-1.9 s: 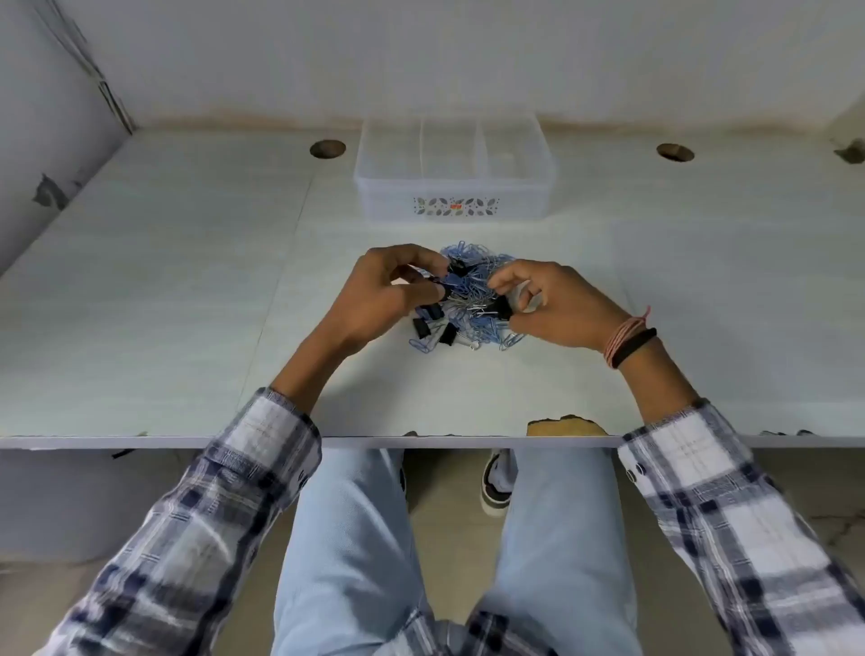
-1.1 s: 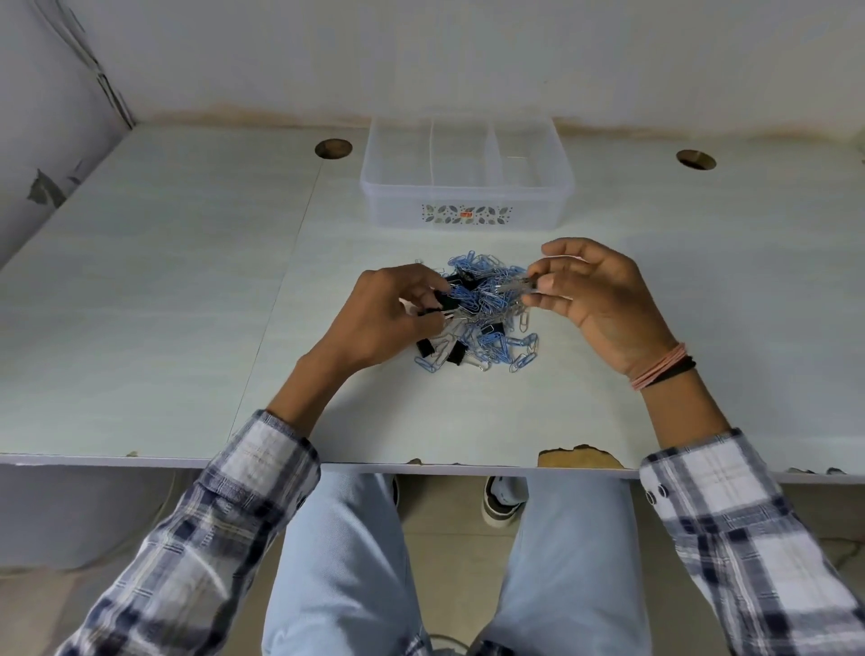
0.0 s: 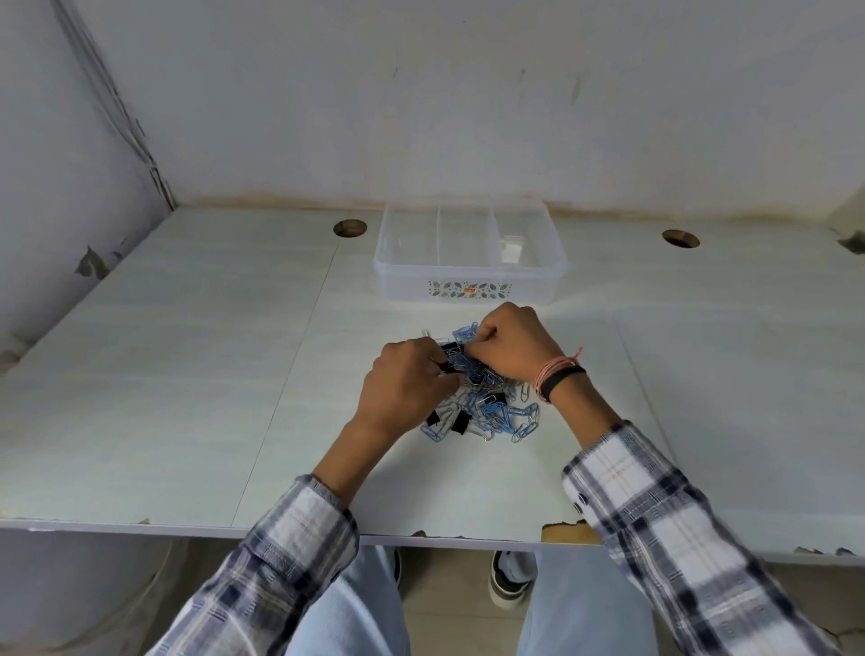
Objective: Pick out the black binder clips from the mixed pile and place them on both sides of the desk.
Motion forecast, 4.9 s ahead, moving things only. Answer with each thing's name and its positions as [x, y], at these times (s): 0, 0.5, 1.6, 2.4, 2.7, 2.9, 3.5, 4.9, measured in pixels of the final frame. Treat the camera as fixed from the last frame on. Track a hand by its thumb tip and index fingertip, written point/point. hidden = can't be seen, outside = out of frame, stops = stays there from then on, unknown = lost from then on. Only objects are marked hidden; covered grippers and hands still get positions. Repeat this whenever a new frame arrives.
black binder clip: hidden hidden [609, 367] [581, 347] stops
black binder clip: [456, 352] [499, 322] [599, 352] [604, 355] stops
small black binder clip: hidden [452, 367] hidden [384, 332] stops
left hand: [462, 374]/[442, 364] [461, 377]/[455, 352] [391, 315]/[385, 319] [363, 350]/[377, 330] [446, 350]/[449, 327] [455, 347]/[464, 331] [449, 363]/[457, 335] [452, 375]/[441, 354]
right hand: [473, 344]/[488, 354] [507, 319]/[498, 315] [577, 339]/[571, 327] [587, 356]/[576, 342] [503, 340]/[502, 329] [476, 351]/[505, 365] [487, 358]/[499, 354] [500, 352]/[484, 337]

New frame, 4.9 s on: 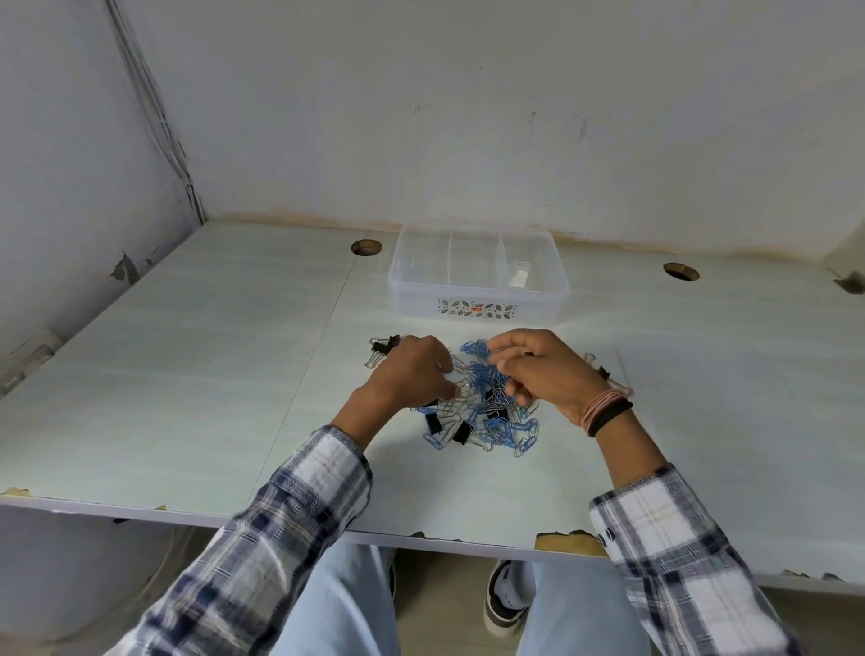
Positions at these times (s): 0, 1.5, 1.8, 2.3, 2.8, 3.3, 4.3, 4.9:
black binder clip: [434, 423] [434, 423] [434, 423] [434, 423] [441, 419] [422, 402] [383, 365] [383, 365]
black binder clip: hidden hidden hidden hidden hidden [494, 384] [615, 398] [615, 398]
left hand: [457, 386]/[447, 366] [381, 322]/[365, 340] [397, 353]/[387, 350] [449, 414]/[445, 392] [446, 402]/[461, 392] [451, 403]/[461, 399] [467, 430]/[444, 424] [463, 461]/[478, 437]
right hand: [503, 366]/[488, 352] [575, 335]/[576, 349] [602, 364]/[587, 368] [509, 391]/[505, 377] [513, 376]/[503, 376] [489, 389]/[484, 373] [480, 375]/[506, 392] [535, 333]/[516, 339]

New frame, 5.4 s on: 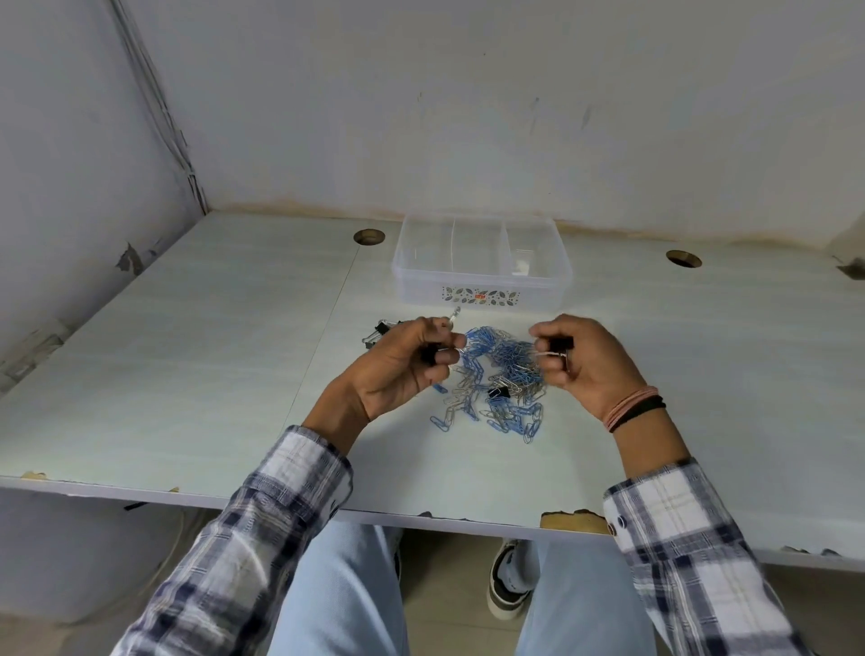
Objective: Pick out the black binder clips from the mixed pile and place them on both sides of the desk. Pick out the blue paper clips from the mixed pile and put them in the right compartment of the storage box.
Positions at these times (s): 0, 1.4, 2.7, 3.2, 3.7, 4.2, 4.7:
black binder clip: [428, 353] [425, 352] hidden [358, 336] stops
black binder clip: [499, 392] [494, 393] [587, 342] hidden hidden hidden hidden
bunch of blue and silver paper clips: [506, 363] [506, 363] [506, 363] [478, 359] [481, 360] [501, 347] [537, 277]
left hand: [452, 343]/[447, 334] [444, 343]/[450, 330] [379, 346]/[385, 327] [473, 397]/[476, 342] [459, 367]/[463, 362] [471, 345]/[472, 341] [502, 275]/[505, 272]
right hand: [538, 332]/[533, 339] [499, 403]/[490, 388] [593, 349]/[592, 347] [497, 389]/[495, 351] [487, 375]/[486, 366] [515, 351]/[514, 346] [551, 283]/[554, 283]

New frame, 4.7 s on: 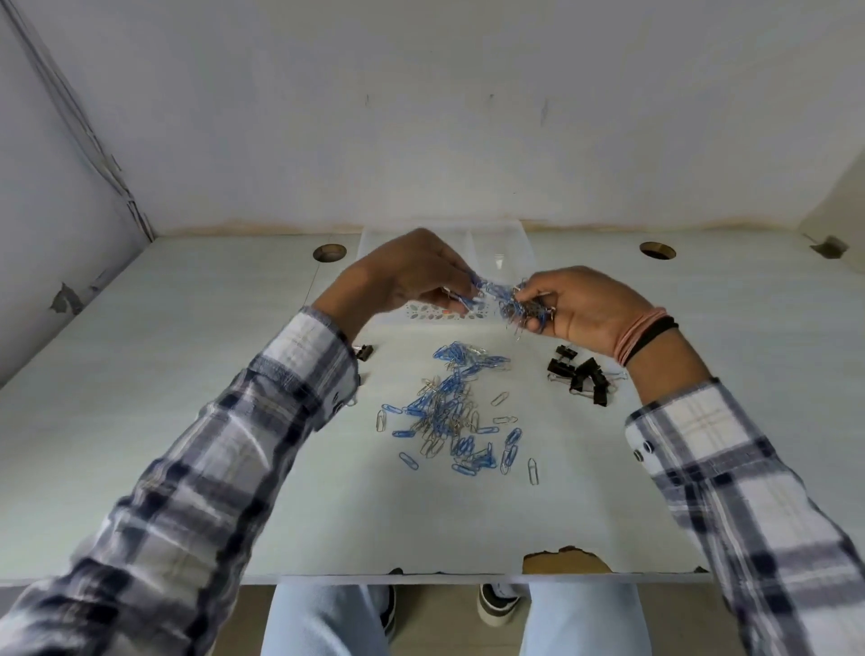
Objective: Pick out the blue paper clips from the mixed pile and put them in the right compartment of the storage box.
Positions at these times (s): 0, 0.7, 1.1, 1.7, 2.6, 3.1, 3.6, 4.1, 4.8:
bunch of blue and silver paper clips: [446, 399] [446, 399] [446, 399] [445, 398] [481, 331] [506, 251] hidden hidden hidden
left hand: [463, 293]/[467, 289] [490, 246]/[489, 242] [422, 376]/[466, 337] [433, 436]/[436, 388] [459, 336]/[459, 329] [501, 247]/[501, 240] [484, 276]/[486, 271] [413, 387]/[447, 350] [448, 416]/[446, 384]
right hand: [516, 298]/[519, 298] [536, 242]/[520, 242] [505, 372]/[494, 341] [439, 446]/[453, 396] [502, 330]/[492, 333] [519, 247]/[515, 243] [532, 291]/[523, 286] [495, 375]/[463, 368] [450, 436]/[466, 390]

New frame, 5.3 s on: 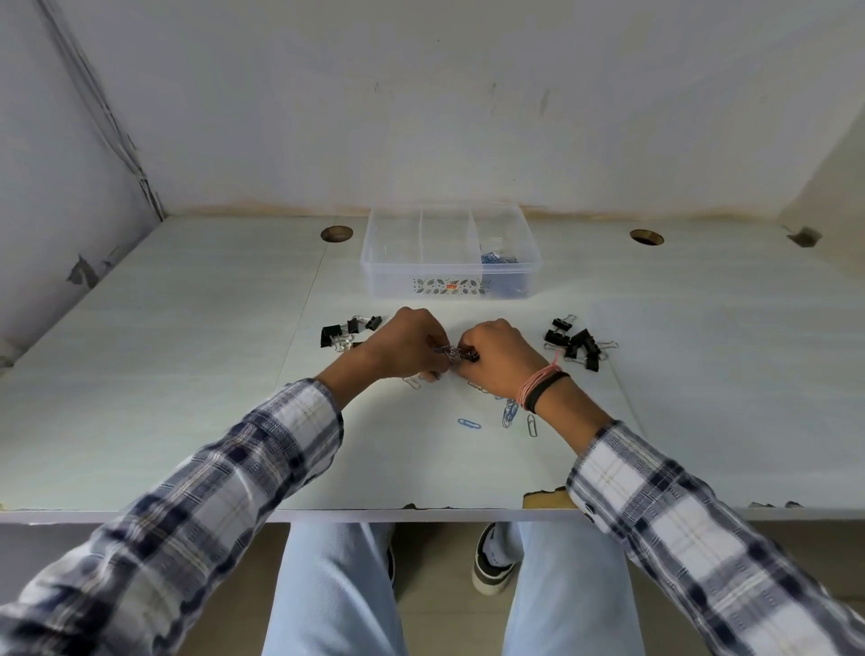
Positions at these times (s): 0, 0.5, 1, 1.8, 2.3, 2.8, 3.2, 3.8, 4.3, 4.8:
bunch of blue and silver paper clips: [457, 354] [487, 301] [507, 254] hidden hidden hidden hidden hidden hidden hidden
small bunch of paper clips: hidden [477, 382] [477, 382] [460, 373] [464, 364] [435, 366] [488, 342] [508, 336] [525, 323] [511, 230]
left hand: [434, 363]/[440, 366] [470, 297]/[468, 298] [505, 235]/[495, 237] [446, 366]/[455, 341] [456, 377]/[443, 335] [405, 310]/[412, 310] [447, 388]/[430, 342] [459, 360]/[459, 362] [454, 352]/[449, 354] [502, 227]/[493, 229]
right hand: [456, 359]/[468, 364] [502, 302]/[499, 301] [517, 222]/[517, 230] [494, 374]/[487, 359] [474, 391]/[487, 361] [428, 369]/[437, 361] [475, 336]/[477, 335] [492, 327]/[492, 326] [511, 312]/[510, 312] [512, 227]/[513, 226]

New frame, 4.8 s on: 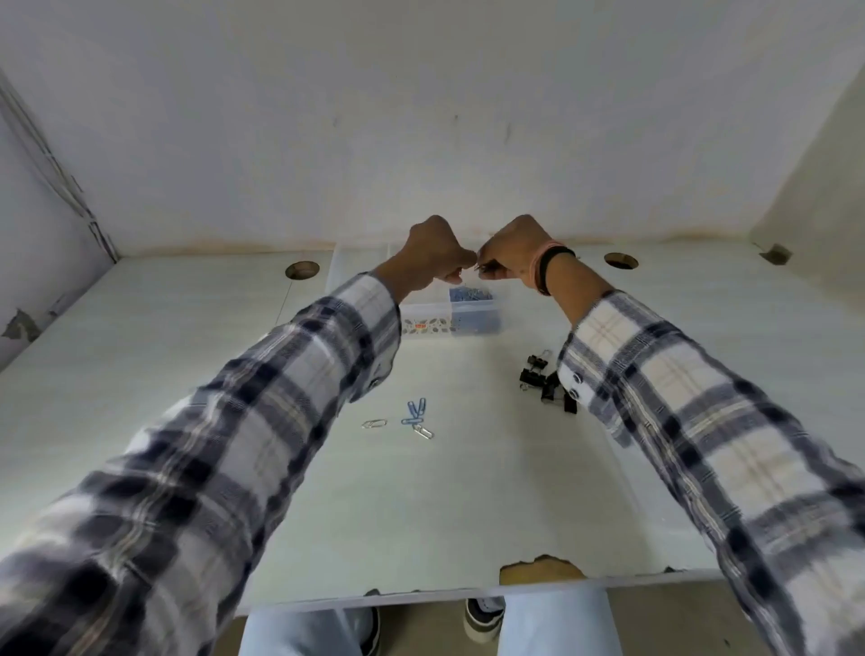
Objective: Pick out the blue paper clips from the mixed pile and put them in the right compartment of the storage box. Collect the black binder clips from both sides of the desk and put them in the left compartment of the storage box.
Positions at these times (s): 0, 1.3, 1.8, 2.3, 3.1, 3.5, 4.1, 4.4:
few blue paper clips: [415, 413] [403, 416] [445, 366] hidden hidden hidden hidden hidden
silver paper clip: [424, 433] [424, 433] [424, 433] [424, 433] [449, 395] [469, 292] hidden hidden
left hand: [468, 265]/[458, 267] [379, 419]/[362, 423] [389, 380]/[386, 390] [452, 312]/[450, 314] [448, 385]/[438, 380] [450, 294]/[451, 298] [318, 372]/[301, 366] [396, 392]/[385, 372]
right hand: [478, 264]/[480, 262] [407, 411]/[419, 413] [446, 365]/[450, 369] [510, 273]/[507, 283] [504, 320]/[494, 324] [514, 320]/[505, 323] [509, 373]/[523, 357] [431, 387]/[423, 375]

